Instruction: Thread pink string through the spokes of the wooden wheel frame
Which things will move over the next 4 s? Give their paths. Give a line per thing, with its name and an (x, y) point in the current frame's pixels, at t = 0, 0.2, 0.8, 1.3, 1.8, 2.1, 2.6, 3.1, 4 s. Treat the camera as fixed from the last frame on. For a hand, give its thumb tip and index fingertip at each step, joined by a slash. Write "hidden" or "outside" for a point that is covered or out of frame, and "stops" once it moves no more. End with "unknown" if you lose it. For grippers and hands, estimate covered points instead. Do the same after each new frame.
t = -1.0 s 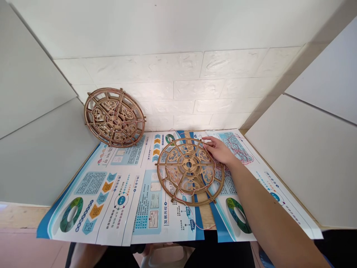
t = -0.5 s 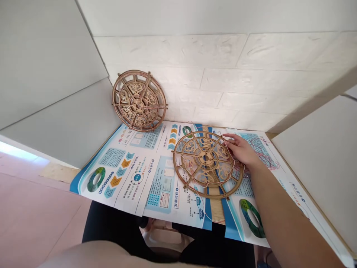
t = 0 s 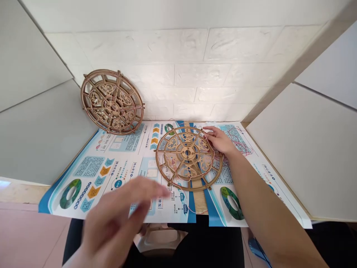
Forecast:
round wooden wheel frame: (189, 156) (191, 152) (189, 155) (188, 156) (187, 157) (186, 158) (182, 157) stops
thin pink string: (213, 159) (215, 154) (215, 155) (213, 154) (211, 154) (211, 153) (201, 150) (195, 153) (205, 153)
right hand: (203, 134)/(202, 128) (207, 131)/(205, 125) (206, 128)/(204, 125) (204, 128)/(202, 128) (202, 131)/(201, 129) (206, 133)/(203, 129) (197, 123)/(197, 121) (177, 125)/(178, 123) (199, 126)/(200, 123)

